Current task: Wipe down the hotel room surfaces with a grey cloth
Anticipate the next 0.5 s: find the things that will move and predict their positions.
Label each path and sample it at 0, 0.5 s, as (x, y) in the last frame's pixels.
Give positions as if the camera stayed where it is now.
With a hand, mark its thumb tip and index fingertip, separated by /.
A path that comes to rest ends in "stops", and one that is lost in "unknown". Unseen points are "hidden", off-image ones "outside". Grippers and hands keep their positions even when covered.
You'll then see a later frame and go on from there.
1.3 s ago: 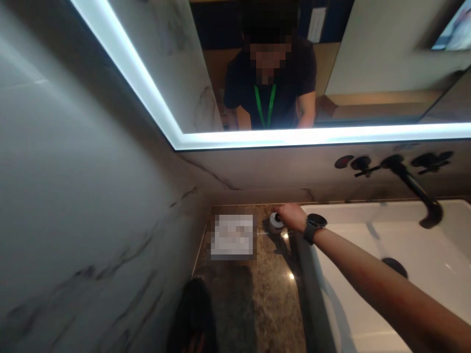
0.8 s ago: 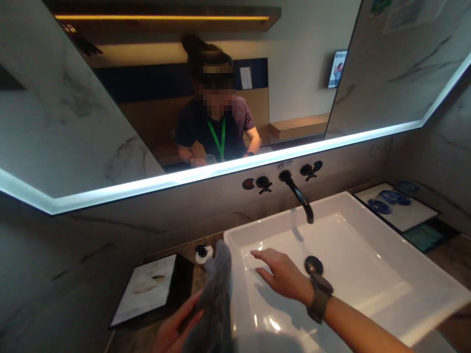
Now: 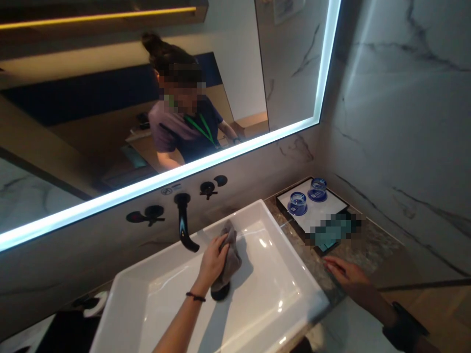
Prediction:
grey cloth: (229, 258) (265, 269)
left hand: (229, 245)/(232, 236) (256, 294)/(270, 287)
right hand: (330, 263)/(322, 259) (345, 249)/(335, 244)

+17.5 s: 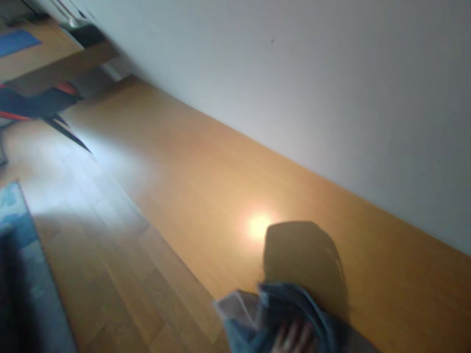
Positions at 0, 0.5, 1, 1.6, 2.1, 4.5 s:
grey cloth: (283, 319) (221, 225) (291, 205) (263, 211) (278, 205) (140, 118)
left hand: (290, 320)/(298, 309) (238, 223)/(238, 208) (293, 205)/(295, 198) (281, 200)/(284, 199) (291, 192)/(291, 194) (134, 111)/(142, 107)
right hand: (276, 347)/(276, 318) (245, 219)/(243, 207) (245, 218)/(249, 205) (285, 213)/(288, 207) (289, 204)/(292, 200) (142, 110)/(152, 110)

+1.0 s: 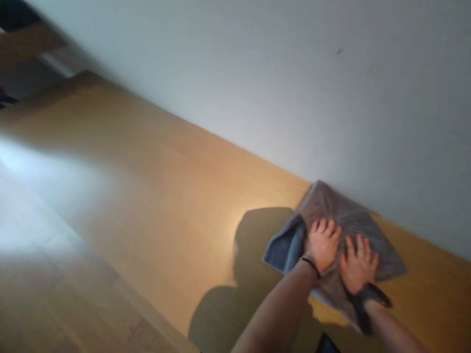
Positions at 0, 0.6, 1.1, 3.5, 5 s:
grey cloth: (335, 245) (296, 251) (313, 242) (110, 132) hidden
left hand: (337, 244)/(331, 231) (319, 237)/(318, 233) (328, 225)/(325, 226) (100, 124)/(111, 118) unknown
right hand: (278, 266)/(278, 246) (323, 251)/(322, 240) (323, 238)/(324, 231) (111, 122)/(127, 121) unknown

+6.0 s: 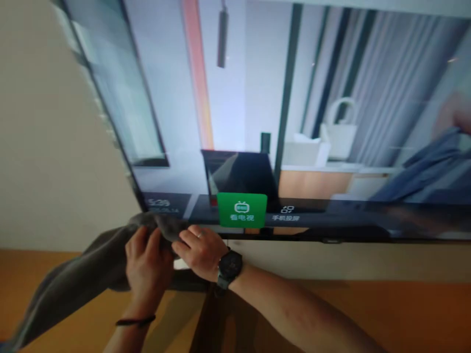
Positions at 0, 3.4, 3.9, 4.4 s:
grey cloth: (110, 257) (141, 227) outside outside
left hand: (159, 249)/(157, 230) (152, 222)/(165, 228) (94, 339)/outside outside/(129, 346)

